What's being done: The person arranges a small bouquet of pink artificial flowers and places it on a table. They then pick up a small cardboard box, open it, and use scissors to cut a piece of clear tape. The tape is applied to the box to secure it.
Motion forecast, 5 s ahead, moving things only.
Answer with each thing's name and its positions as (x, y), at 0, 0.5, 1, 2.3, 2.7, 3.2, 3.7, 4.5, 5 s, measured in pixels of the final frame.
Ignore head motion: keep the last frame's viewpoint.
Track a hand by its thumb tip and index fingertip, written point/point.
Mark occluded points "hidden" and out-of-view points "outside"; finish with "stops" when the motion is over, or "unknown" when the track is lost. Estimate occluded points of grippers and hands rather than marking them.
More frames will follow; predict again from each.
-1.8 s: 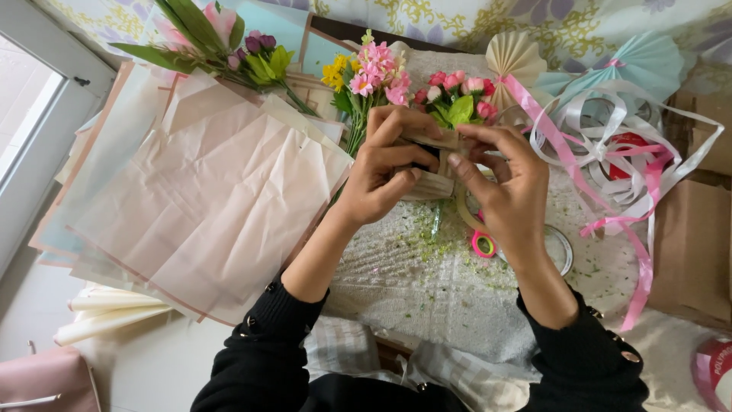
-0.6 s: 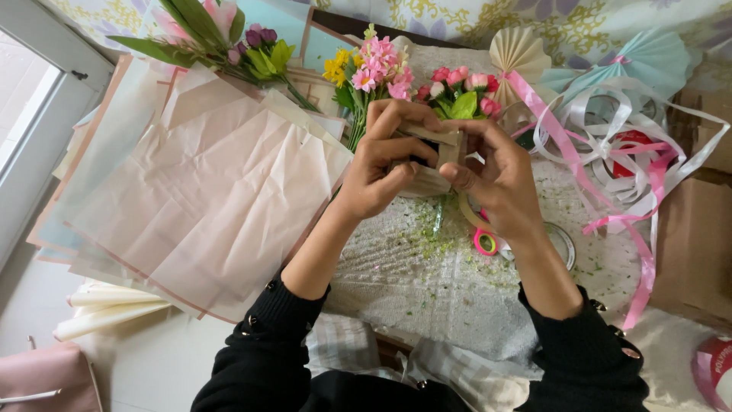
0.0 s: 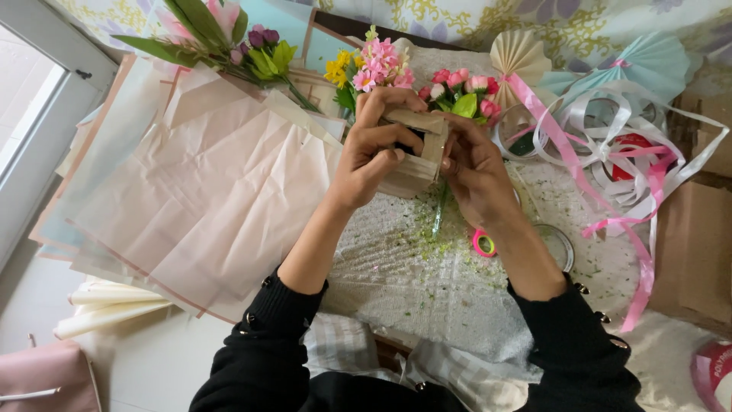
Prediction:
small brown cardboard box: (412, 152) (419, 159) (426, 160) (446, 161) (447, 167) (453, 171) (439, 158) (447, 125) (430, 131)
left hand: (405, 152)/(423, 152) (413, 162)/(431, 166) (421, 170)/(436, 173) (461, 202)/(436, 188) (465, 204)/(438, 211) (478, 212)/(451, 217) (471, 195)/(463, 150) (418, 101)/(440, 72) (437, 141)/(427, 74)
right hand: (440, 159)/(438, 112) (458, 150)/(453, 135) (471, 135)/(464, 145) (481, 171)/(469, 168) (482, 187)/(487, 184) (476, 205)/(488, 204) (493, 173)/(481, 150) (422, 157)/(479, 115) (462, 183)/(476, 144)

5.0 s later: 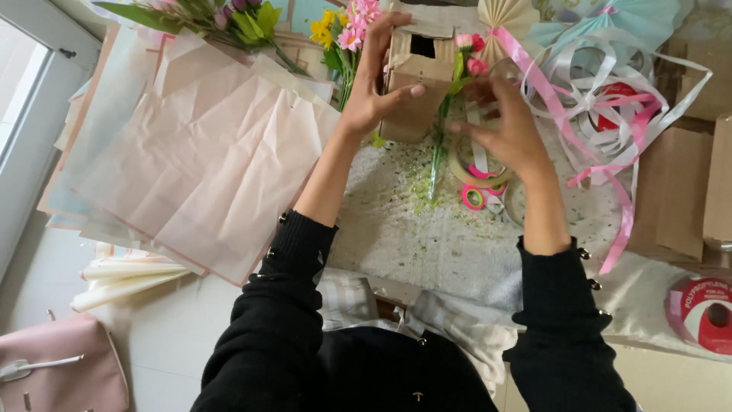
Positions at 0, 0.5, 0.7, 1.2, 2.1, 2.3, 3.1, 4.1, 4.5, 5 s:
roll of clear yellowish tape: (479, 160) (490, 132) (500, 115) (498, 123) (484, 127) (481, 127) (480, 136) (500, 122) (495, 119) (490, 127)
left hand: (418, 88)/(406, 21) (465, 140)/(478, 136) (473, 132)/(476, 111) (476, 149)/(493, 135) (467, 149)/(481, 145) (461, 151)/(485, 149) (469, 129)/(483, 104) (459, 124)/(464, 131) (478, 133)/(493, 138) (472, 143)/(487, 151)
right hand: (446, 133)/(460, 95) (465, 168)/(489, 92) (470, 152)/(518, 74) (465, 151)/(517, 93) (449, 159)/(501, 98) (448, 159)/(502, 98) (449, 167)/(499, 106) (467, 146)/(529, 90) (464, 148)/(520, 95) (459, 154)/(512, 97)

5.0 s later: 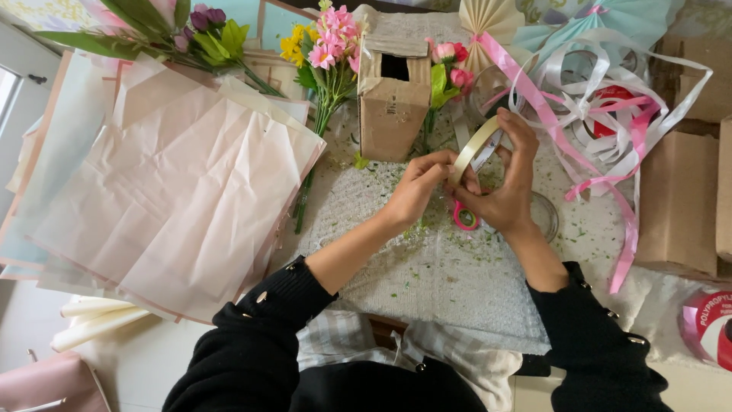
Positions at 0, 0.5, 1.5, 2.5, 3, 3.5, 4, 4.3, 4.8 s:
roll of clear yellowish tape: (479, 150) (478, 150) (487, 149) (485, 150) (481, 152) (470, 163) (449, 193) (457, 197) (444, 223)
left hand: (461, 170)/(478, 178) (455, 173)/(475, 174) (456, 164)/(459, 157) (459, 163)/(460, 157) (463, 170)/(460, 152) (459, 174)/(468, 177) (454, 158)/(459, 155) (476, 187)/(471, 142) (474, 207)/(489, 148)
right hand: (448, 178)/(501, 118) (446, 180)/(502, 117) (457, 171)/(515, 113) (456, 174)/(510, 113) (455, 178)/(504, 116) (455, 178)/(471, 132) (457, 167)/(465, 151) (467, 152)/(474, 152) (485, 135)/(491, 137)

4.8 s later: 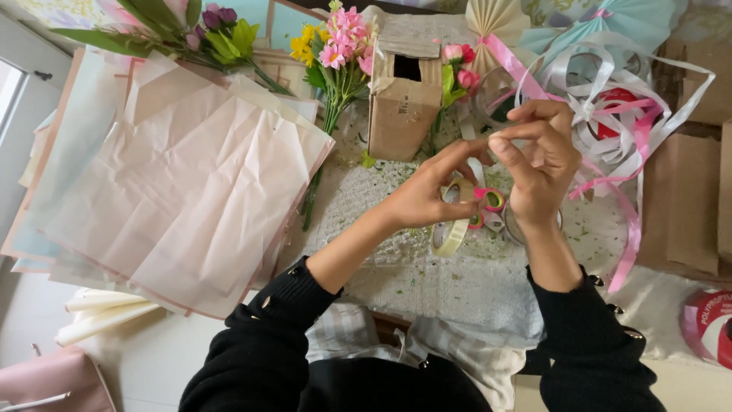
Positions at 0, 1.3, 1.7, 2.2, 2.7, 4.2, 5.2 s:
roll of clear yellowish tape: (452, 220) (443, 211) (446, 207) (447, 214) (440, 222) (464, 207) (455, 214)
pink-handled scissors: (482, 201) (526, 182) (552, 174) (520, 190) (516, 192) (494, 171) (511, 197)
left hand: (482, 204)/(498, 146) (475, 205)/(486, 145) (476, 198)/(486, 139) (478, 202)/(491, 144) (473, 187)/(498, 146) (481, 183)/(478, 135) (481, 223)/(478, 131)
right hand: (495, 133)/(501, 135) (530, 204)/(534, 169) (560, 212)/(547, 164) (535, 232)/(511, 195) (529, 233)/(509, 206) (450, 214)/(471, 167) (521, 239)/(501, 196)

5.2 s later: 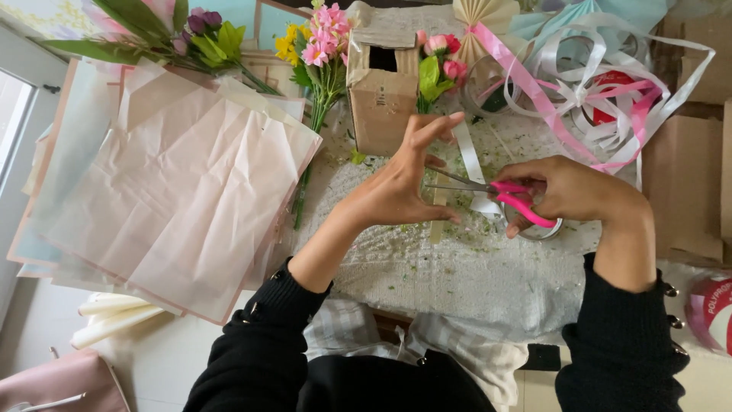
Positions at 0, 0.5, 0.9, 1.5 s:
roll of clear yellowish tape: (438, 208) (440, 210) (438, 203) (398, 219)
pink-handled scissors: (494, 189) (499, 189) (508, 175) (476, 184)
left hand: (465, 216)/(453, 123) (467, 222)/(463, 128) (465, 205)/(457, 120) (451, 177)/(462, 121)
right hand: (508, 232)/(489, 189) (503, 222)/(495, 199) (511, 209)/(513, 185) (480, 198)/(473, 180)

